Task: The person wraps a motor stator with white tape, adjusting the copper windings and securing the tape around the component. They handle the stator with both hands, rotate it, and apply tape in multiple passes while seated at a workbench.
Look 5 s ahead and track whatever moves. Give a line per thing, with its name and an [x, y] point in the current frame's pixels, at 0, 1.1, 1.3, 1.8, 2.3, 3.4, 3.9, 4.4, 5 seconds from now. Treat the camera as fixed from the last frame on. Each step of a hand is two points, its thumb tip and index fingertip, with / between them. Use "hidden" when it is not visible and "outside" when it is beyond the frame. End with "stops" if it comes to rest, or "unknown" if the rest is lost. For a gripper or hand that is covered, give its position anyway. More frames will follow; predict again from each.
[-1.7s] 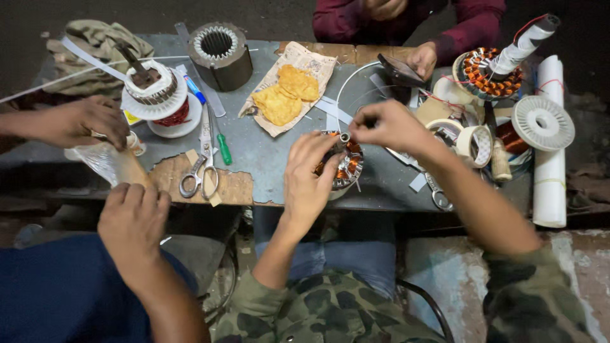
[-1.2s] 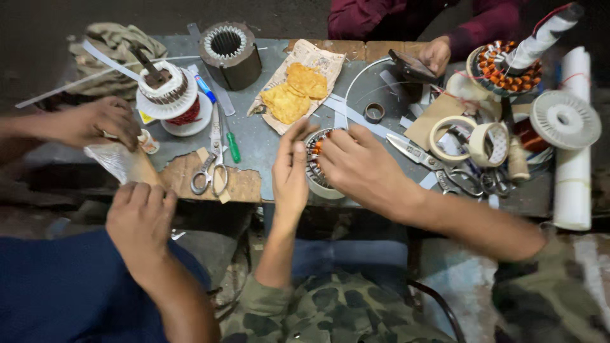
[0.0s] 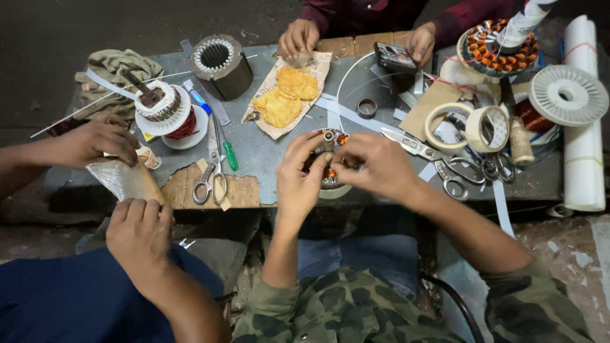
small copper-wound motor stator: [330, 159] [343, 151] [341, 151] [338, 148] [341, 148] [347, 146] [346, 140] [345, 141] [342, 148]
left hand: [326, 157]/[320, 137] [335, 143]/[341, 140] [335, 143]/[343, 138] [313, 168]/[294, 144] [315, 157]/[307, 132] [328, 156]/[317, 133] [329, 154]/[335, 132] [327, 155]/[331, 143] [314, 189]/[312, 175]
right hand: [338, 168]/[341, 160] [376, 165]/[375, 154] [370, 169]/[371, 155] [373, 156]/[373, 133] [366, 183]/[370, 162] [368, 184]/[378, 157] [376, 177]/[377, 158] [377, 178]/[376, 164] [508, 146]/[526, 126]

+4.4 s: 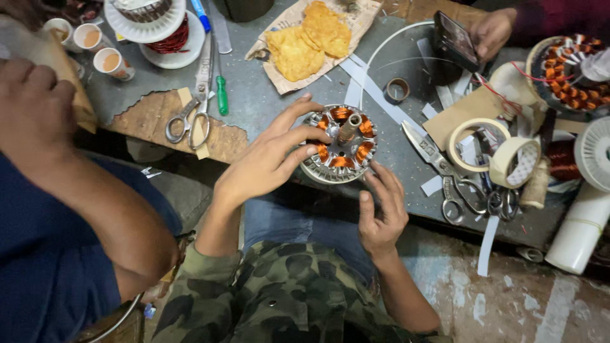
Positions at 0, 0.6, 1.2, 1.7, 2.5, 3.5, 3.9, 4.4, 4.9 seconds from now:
small copper-wound motor stator: [343, 138] [337, 145] [337, 145] [339, 152] [339, 154] [335, 156] [329, 156] stops
wide roll of white masking tape: [515, 162] [515, 162] [408, 207] [411, 217] [422, 218] [407, 213] [387, 218] [399, 214] [421, 188]
left hand: [315, 151]/[325, 137] [288, 187]/[290, 172] [333, 230]/[332, 212] [358, 145]/[342, 125] [350, 145]/[355, 125] [342, 147]/[349, 121] [345, 227]/[345, 198] [343, 237]/[348, 230] [308, 186]/[304, 182]
right hand: [363, 190]/[368, 174] [516, 201]/[546, 189] [403, 233]/[410, 224] [401, 235]/[411, 227] [413, 235]/[422, 227] [399, 232]/[408, 225] [376, 235]/[388, 225] [375, 225]/[395, 209] [384, 192]/[393, 193]

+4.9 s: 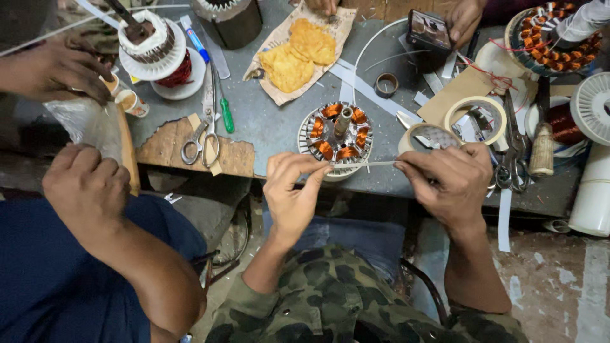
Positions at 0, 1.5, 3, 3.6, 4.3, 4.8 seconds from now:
small copper-wound motor stator: [339, 134] [334, 131] [334, 132] [335, 128] [339, 128] [334, 120]
wide roll of white masking tape: [431, 152] [429, 152] [408, 109] [401, 103] [399, 137] [399, 108]
left hand: [326, 167]/[322, 163] [324, 163]/[328, 148] [337, 157]/[325, 136] [327, 151]/[319, 128] [337, 144]/[317, 119] [331, 141]/[311, 130]
right hand: [398, 164]/[406, 162] [391, 169]/[403, 166] [372, 127]/[384, 116] [363, 126]/[377, 113] [364, 151]/[375, 142] [367, 131]/[375, 111]

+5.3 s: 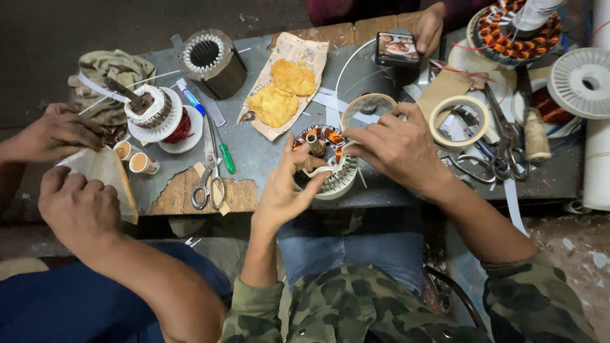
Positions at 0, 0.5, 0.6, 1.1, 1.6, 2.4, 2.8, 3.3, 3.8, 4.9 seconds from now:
wide roll of white masking tape: [370, 118] [378, 126] [381, 132] [386, 140] [365, 112] [372, 120] [385, 165] [372, 116] [376, 115] [365, 114]
left hand: [327, 173]/[310, 159] [350, 164]/[334, 150] [348, 164]/[334, 152] [334, 169]/[318, 158] [329, 170]/[312, 158] [349, 155]/[334, 143] [336, 175]/[319, 153] [332, 171]/[314, 154] [338, 171]/[316, 147] [338, 168]/[321, 154]
right hand: [347, 153]/[349, 131] [352, 153]/[357, 134] [351, 157]/[359, 135] [363, 164]/[368, 147] [347, 142]/[351, 120] [347, 145]/[357, 127] [365, 188]/[371, 174] [352, 143]/[356, 126] [352, 141]/[352, 125] [341, 142]/[342, 123]

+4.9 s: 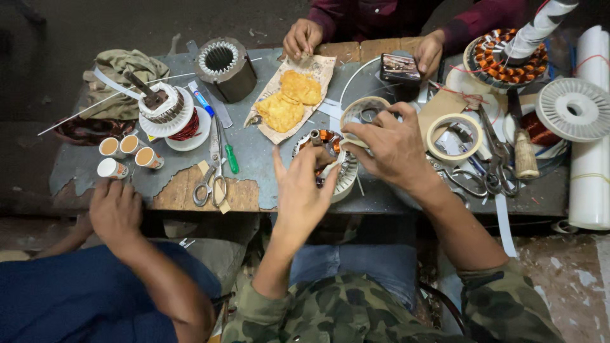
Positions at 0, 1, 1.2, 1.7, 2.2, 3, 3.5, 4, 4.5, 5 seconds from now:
wide roll of white masking tape: [368, 121] [386, 156] [384, 151] [380, 106] [375, 107] [378, 123] [384, 137] [367, 116] [372, 123] [382, 144]
left hand: [339, 170]/[325, 156] [345, 169]/[328, 154] [340, 167]/[327, 153] [338, 164]/[321, 152] [337, 167]/[321, 155] [344, 161]/[328, 153] [328, 170]/[309, 159] [328, 172]/[315, 154] [346, 159]/[336, 150] [338, 172]/[326, 161]
right hand: [344, 146]/[346, 128] [350, 168]/[360, 153] [368, 181]/[373, 157] [356, 141]/[362, 125] [348, 143]/[350, 124] [350, 150]/[358, 135] [363, 164]/[371, 148] [348, 149]/[354, 129] [348, 152]/[355, 132] [358, 169]/[364, 151]

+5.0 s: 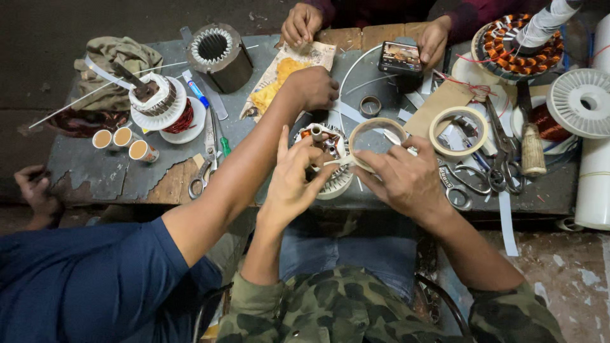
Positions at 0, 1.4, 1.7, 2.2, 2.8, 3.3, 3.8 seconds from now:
wide roll of white masking tape: [378, 144] [369, 119] [375, 125] [418, 143] [488, 135] [476, 145] [476, 145]
left hand: [334, 170]/[321, 159] [336, 146]/[330, 144] [340, 149]/[332, 150] [344, 153]/[334, 150] [342, 162]/[344, 155] [352, 167]/[333, 171] [331, 174]/[324, 165]
right hand: [355, 168]/[360, 149] [357, 141]/[352, 141] [359, 147]/[353, 147] [403, 159]/[410, 159] [473, 145]/[491, 116] [457, 153]/[467, 141] [348, 163]/[342, 155]

